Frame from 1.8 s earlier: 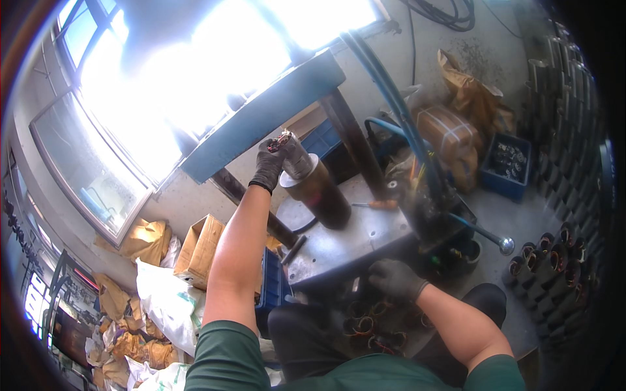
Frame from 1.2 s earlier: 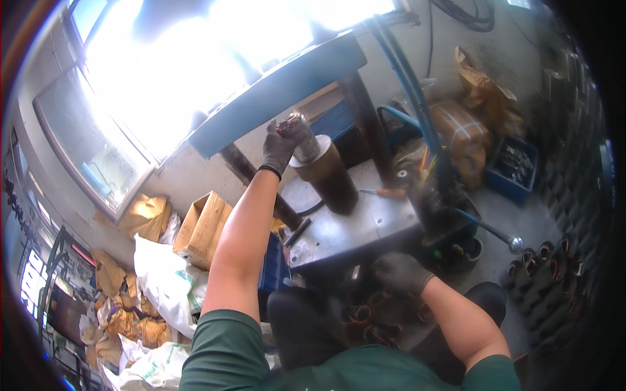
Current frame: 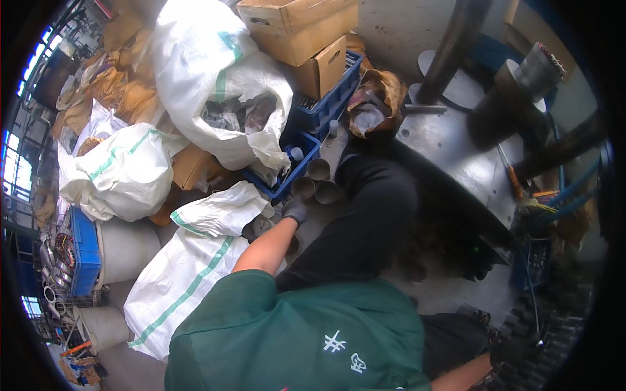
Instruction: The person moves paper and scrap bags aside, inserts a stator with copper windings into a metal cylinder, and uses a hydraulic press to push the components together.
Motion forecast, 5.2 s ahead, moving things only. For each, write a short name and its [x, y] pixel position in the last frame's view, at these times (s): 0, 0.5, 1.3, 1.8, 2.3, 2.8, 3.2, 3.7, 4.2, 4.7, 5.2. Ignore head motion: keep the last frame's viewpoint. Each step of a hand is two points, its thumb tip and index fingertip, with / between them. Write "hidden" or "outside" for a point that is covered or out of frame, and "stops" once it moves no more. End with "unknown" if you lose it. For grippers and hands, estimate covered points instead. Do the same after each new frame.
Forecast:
shiny steel cylinder housing: [302, 190] [309, 184] [496, 15] outside [517, 2] [531, 18] [528, 16] [532, 30] [540, 35] stops
blue press lever with ball knob: [533, 298] [539, 286] [547, 261] [552, 259] [551, 259] [539, 276] [536, 279] [527, 282] [506, 294] stops
left hand: [305, 204]/[300, 194] [289, 176]/[286, 180] [519, 24]/[501, 7] [519, 2]/outside [534, 5]/outside [555, 38]/[538, 9] [549, 35]/[527, 3] [537, 67]/[517, 36] [541, 70]/[524, 44] stops

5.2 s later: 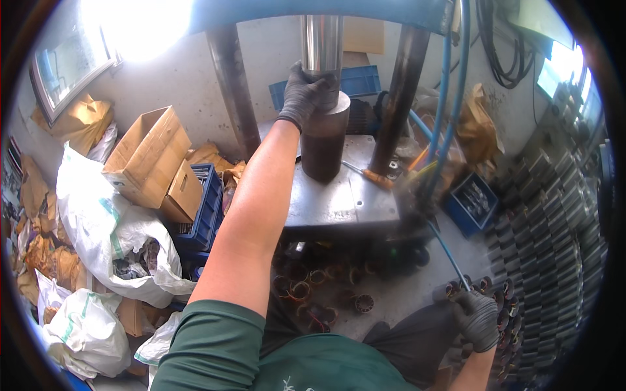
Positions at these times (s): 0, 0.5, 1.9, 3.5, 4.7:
shiny steel cylinder housing: [322, 46] [323, 47] [323, 58] [325, 69] [325, 72]
blue press lever with ball knob: [451, 259] [473, 207] [450, 262] [454, 259] [457, 240]
left hand: [332, 79]/[309, 63] [337, 84]/[312, 59] [333, 74]/[315, 66] [340, 82]/[322, 77] [341, 82]/[311, 67]
right hand: [456, 306]/[462, 304] [498, 170]/[503, 175] [456, 306]/[462, 308] [467, 305]/[462, 299] [490, 255]/[489, 247]

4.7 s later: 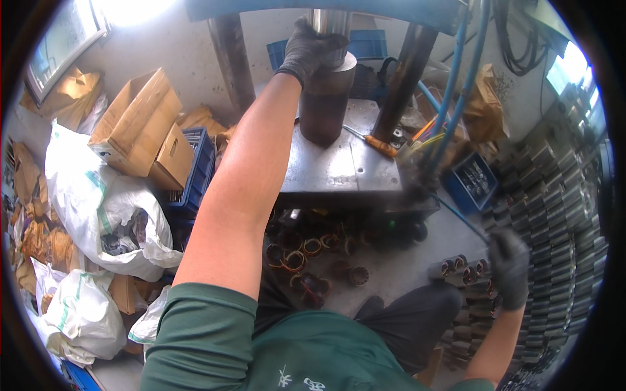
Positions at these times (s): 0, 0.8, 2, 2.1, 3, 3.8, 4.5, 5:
shiny steel cylinder housing: [330, 31] [312, 101] [306, 156] [309, 154] [317, 164] [447, 292] [514, 343] hidden
grey metal support sleeve: hidden hidden [322, 175] [330, 178] [342, 47] [331, 47] stops
blue press lever with ball knob: [464, 220] [482, 205] [476, 230] stops
left hand: [347, 42]/[314, 26] [335, 106]/[303, 72] [294, 137]/[283, 125] [297, 136]/[286, 124] [298, 119]/[301, 122] [365, 246]/[381, 236] [320, 249]/[335, 250] [340, 247]/[351, 240]
right hand: [495, 240]/[495, 232] [503, 191]/[511, 183] [323, 191]/[339, 154] [340, 200]/[357, 161] [338, 64]/[365, 52] [458, 321]/[455, 306] [526, 341]/[518, 345] [484, 288]/[481, 279]

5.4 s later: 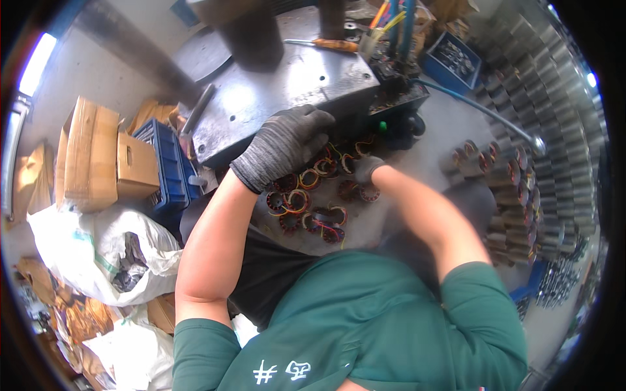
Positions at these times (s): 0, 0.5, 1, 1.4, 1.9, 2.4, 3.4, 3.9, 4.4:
copper-wound stator with lead wires: hidden hidden hidden [357, 166] [358, 154] [364, 123] [348, 123] [346, 119] [365, 116]
copper-wound stator with lead wires: hidden hidden hidden [348, 142] [254, 95] [231, 95] stops
left hand: [321, 137]/[328, 120] [321, 164]/[330, 139] [337, 161]/[349, 138] [347, 185]/[345, 125] [272, 109]/[251, 71] [343, 122]/[331, 98] [349, 125]/[341, 107] [341, 117]/[331, 105] [363, 141]/[347, 93]
right hand: [355, 181]/[356, 169] [347, 195]/[355, 172] [358, 183]/[366, 172] [359, 149]/[347, 143] [373, 116]/[365, 113] [388, 95]/[372, 85] [354, 120]/[358, 96] [347, 142]/[348, 96] [368, 125]/[366, 94]

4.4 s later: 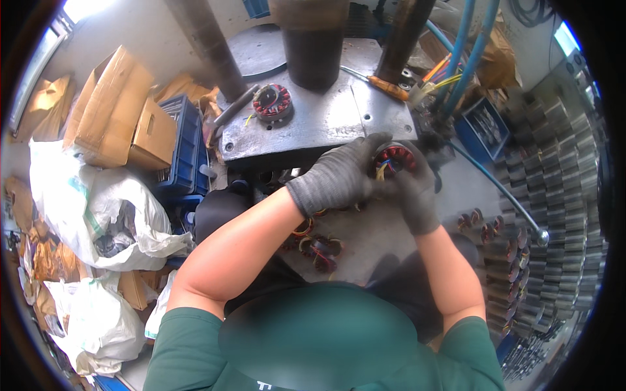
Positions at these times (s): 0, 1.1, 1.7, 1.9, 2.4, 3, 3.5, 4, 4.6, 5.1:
copper-wound stator with lead wires: [394, 164] [379, 170] [355, 132] [340, 122] [296, 89] [270, 77] [336, 116] [367, 146] [368, 157] [362, 158]
thin metal pick: hidden hidden hidden hidden hidden hidden hidden [434, 152] [432, 159] [418, 159]
left hand: [387, 188]/[384, 138] [372, 197]/[385, 133] [361, 162]/[346, 87] [355, 164]/[320, 82] [245, 87]/[319, 83] [231, 80]/[302, 68] [364, 157]/[319, 78] [367, 173]/[365, 105] [368, 186]/[374, 118] [363, 190]/[370, 119]
right hand: [394, 174]/[400, 142] [417, 169]/[391, 139] [354, 211]/[350, 191] [351, 221]/[355, 202] [371, 174]/[374, 156] [378, 154]/[370, 138] [409, 127]/[407, 125] [449, 158]/[446, 142] [442, 161]/[434, 151] [432, 161]/[421, 152]

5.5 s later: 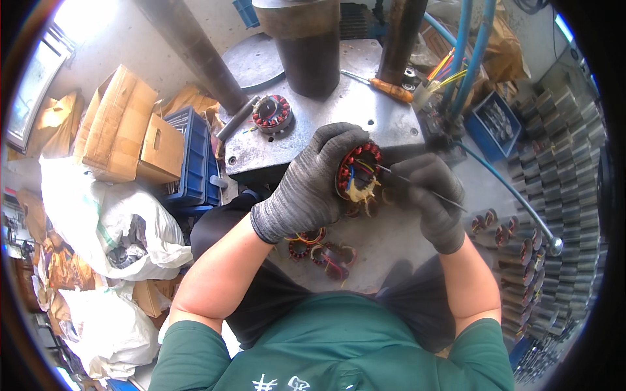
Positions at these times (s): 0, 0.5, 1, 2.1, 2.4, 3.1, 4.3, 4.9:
blue press lever with ball knob: [513, 191] [513, 191] [513, 191] [513, 191] [513, 191] [513, 191] [521, 144] [498, 133]
copper-wound stator with lead wires: [358, 171] [355, 167] [351, 158] outside outside outside stops
thin metal pick: [421, 187] [449, 186] hidden hidden hidden hidden hidden hidden
shiny steel cylinder housing: hidden hidden hidden hidden hidden hidden [242, 235] [126, 161]
left hand: [362, 200]/[365, 133] [362, 196]/[358, 127] [357, 180]/[325, 119] outside outside [247, 0]/outside [256, 248]/[251, 245] [108, 180]/[127, 148]
right hand: [410, 191]/[411, 184] [466, 195]/[456, 182] [362, 152]/[364, 126] [357, 178]/[355, 159] [360, 181]/[359, 163] [382, 182]/[379, 166] [560, 143]/[562, 133] [552, 120]/[577, 118]

